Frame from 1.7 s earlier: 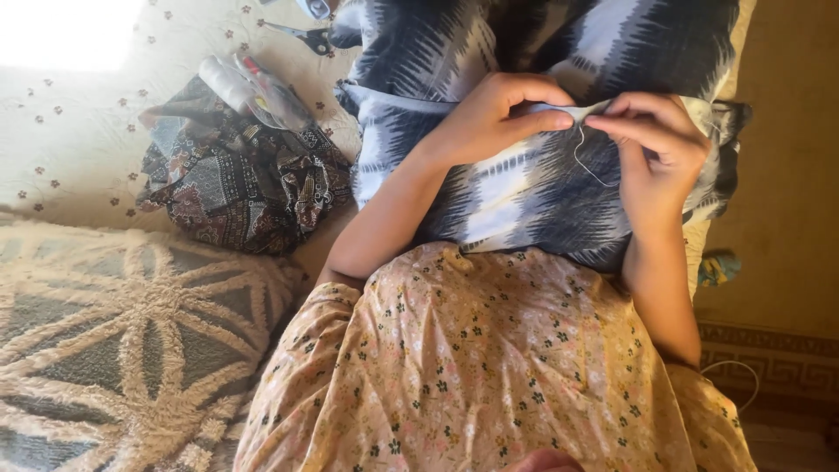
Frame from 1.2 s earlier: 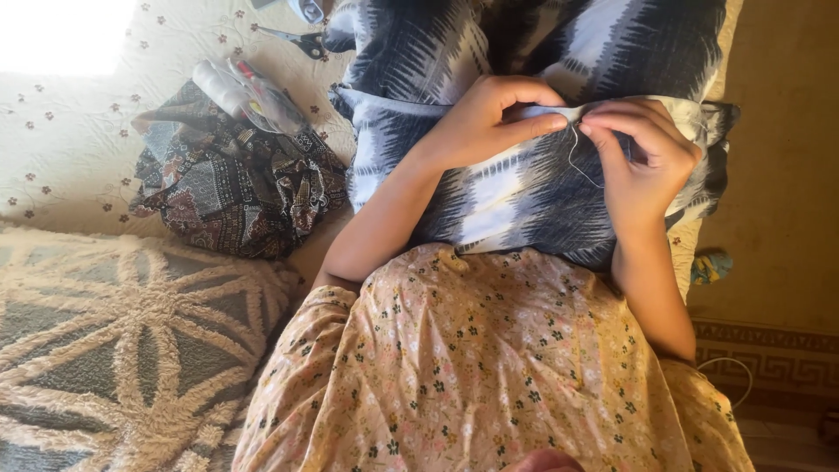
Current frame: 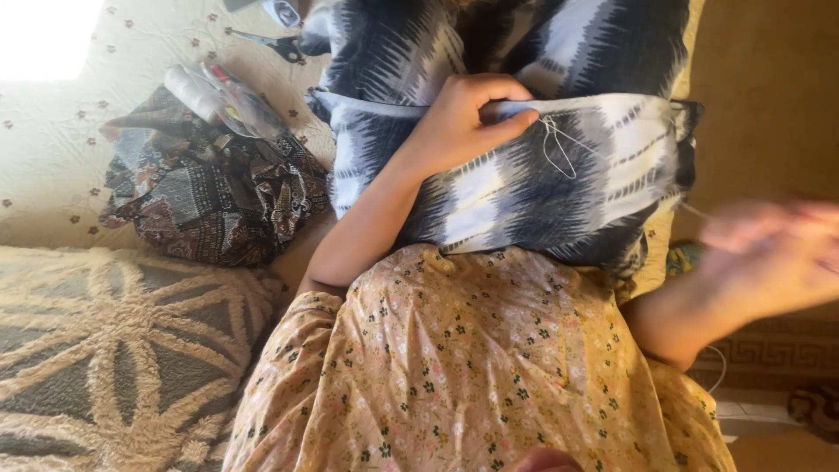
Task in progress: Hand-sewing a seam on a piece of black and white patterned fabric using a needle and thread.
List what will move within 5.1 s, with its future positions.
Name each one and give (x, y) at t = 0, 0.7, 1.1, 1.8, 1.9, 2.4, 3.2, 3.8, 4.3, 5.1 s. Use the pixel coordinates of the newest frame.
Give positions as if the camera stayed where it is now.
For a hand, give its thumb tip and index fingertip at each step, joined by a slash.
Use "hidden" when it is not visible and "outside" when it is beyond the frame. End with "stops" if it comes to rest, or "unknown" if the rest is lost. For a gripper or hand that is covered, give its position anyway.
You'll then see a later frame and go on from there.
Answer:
black and white patterned fabric: (514, 177) (517, 175) (524, 175) (527, 174) (528, 175) (528, 174) (531, 177) (532, 178) (536, 183) (536, 184)
sewing needle with white thread: (695, 211) (629, 220) (596, 224) (544, 110) (544, 112) (544, 111) (542, 108) (546, 114) (548, 123) (556, 123)

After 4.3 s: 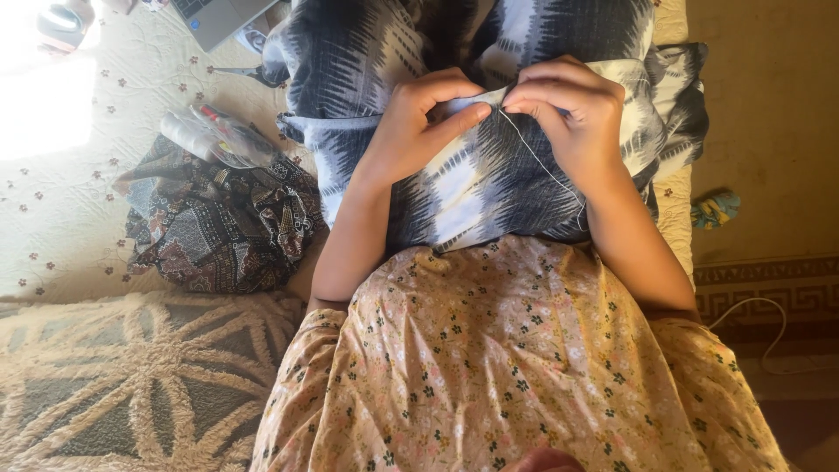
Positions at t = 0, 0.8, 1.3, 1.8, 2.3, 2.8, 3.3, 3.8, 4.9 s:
black and white patterned fabric: (498, 170) (498, 172) (495, 171) (489, 168) (481, 168) (485, 169) (478, 170) (487, 169) (488, 183)
sewing needle with white thread: (501, 108) (508, 106) (504, 111) (501, 142) (495, 140) (491, 137) (484, 154) (523, 190) (534, 198)
left hand: (486, 112)/(487, 104) (484, 115)/(487, 109) (486, 107)/(495, 110) (483, 108)/(486, 106) (476, 113)/(473, 101) (479, 116)/(472, 105) (480, 119)/(476, 109) (478, 116)/(475, 107) (485, 130)/(481, 124)
right hand: (506, 99)/(506, 95) (518, 100)/(521, 95) (507, 99)/(506, 100) (513, 145)/(510, 149) unknown

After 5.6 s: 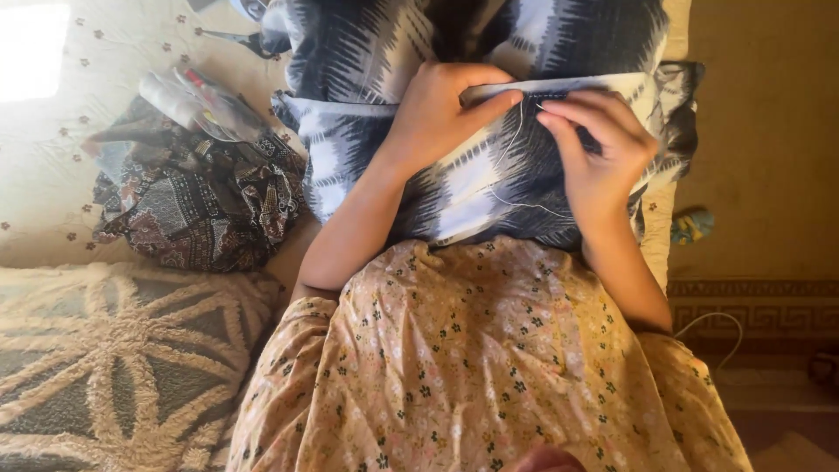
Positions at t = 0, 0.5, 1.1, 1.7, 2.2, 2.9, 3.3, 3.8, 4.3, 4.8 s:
black and white patterned fabric: (493, 168) (491, 169) (495, 168) (496, 174) (501, 179) (506, 181) (498, 181) (501, 182) (497, 174) (499, 173)
sewing needle with white thread: (537, 106) (530, 106) (528, 100) (528, 109) (531, 120) (531, 125) (534, 115) (521, 122) (760, 201) (560, 150)
left hand: (513, 101)/(508, 87) (515, 105)/(510, 88) (518, 104)/(509, 89) (516, 108)/(512, 94) (517, 119)/(523, 109) (515, 121)/(523, 111) (515, 121)/(521, 112) (517, 117)/(521, 119) (510, 112)/(511, 104) (513, 114)/(514, 110)
right hand: (537, 115)/(552, 100) (531, 110)/(537, 100) (530, 105)/(538, 94) (533, 102)/(537, 97) (533, 114)/(539, 108) (528, 125)/(543, 110) (540, 109)/(544, 114) (514, 119)/(515, 125) outside/(828, 211) (577, 140)/(588, 148)

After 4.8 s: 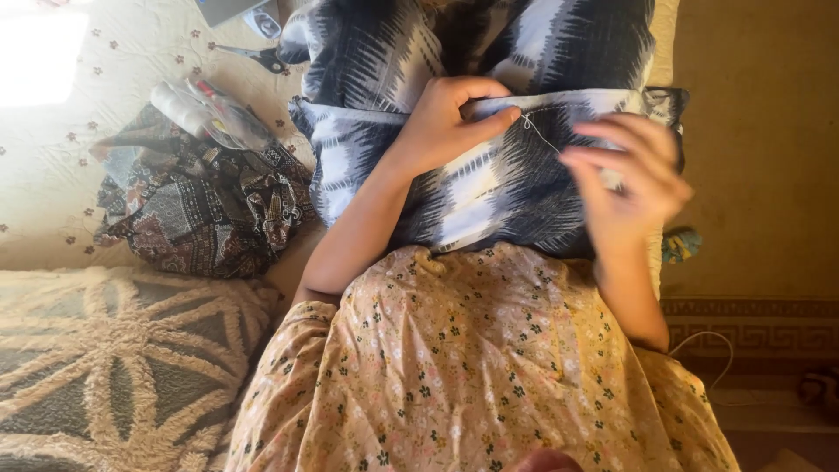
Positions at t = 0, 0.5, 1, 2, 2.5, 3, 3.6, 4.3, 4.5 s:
sewing needle with white thread: (557, 152) (498, 182) (599, 201) (520, 112) (519, 112) (518, 115) (521, 124) stops
right hand: (573, 142)/(584, 149) (501, 188)/(498, 186) (595, 191)/(606, 196) (524, 116)/(527, 105) (523, 112)/(528, 104) (523, 109)/(527, 105) (523, 117)/(527, 115) (517, 127)/(526, 119) (523, 127)/(534, 112)

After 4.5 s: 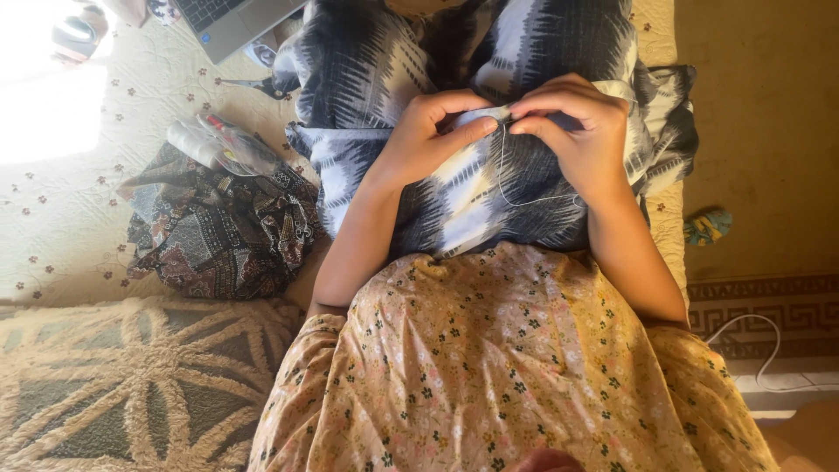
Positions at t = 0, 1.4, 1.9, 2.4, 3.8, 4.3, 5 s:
sewing needle with white thread: (506, 126) hidden (514, 142) (491, 192) (496, 119) stops
left hand: (488, 127)/(493, 117) (481, 124)/(482, 120) (482, 116)/(488, 128) (476, 115)/(485, 126) (482, 122)/(478, 113) stops

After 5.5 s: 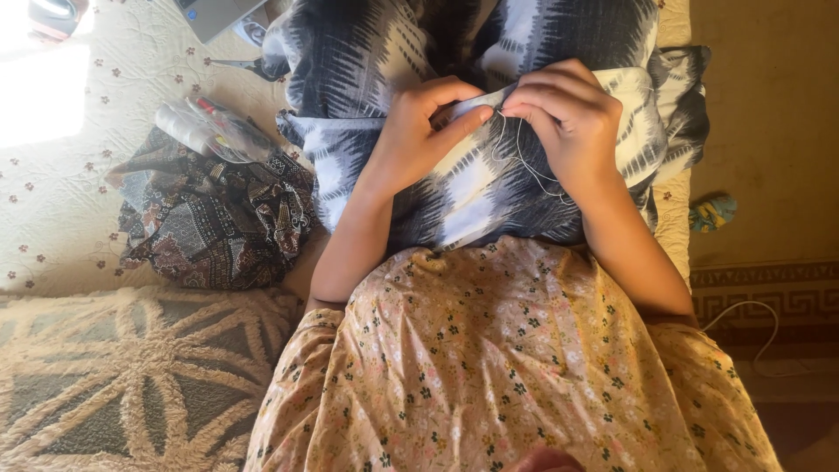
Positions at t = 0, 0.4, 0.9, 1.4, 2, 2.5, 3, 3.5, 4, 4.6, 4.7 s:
sewing needle with white thread: (501, 113) (503, 118) (502, 124) (502, 123) (517, 129) (754, 163) (503, 136) (512, 183) (495, 109) stops
left hand: (487, 116)/(483, 108) (488, 121)/(489, 113) (488, 124)/(492, 118) (484, 119)/(491, 121) (484, 108)/(490, 116) (474, 111)/(482, 118) (475, 113)/(483, 124) (471, 109)/(479, 120) (476, 113)/(472, 107) stops
right hand: (503, 103)/(505, 102) (502, 112)/(507, 105) (496, 123)/(507, 114) (505, 109)/(507, 111) (543, 138)/(535, 134) (795, 123)/(838, 109) (506, 127)/(509, 139) (516, 168)/(514, 177) (501, 116)/(499, 102) stops

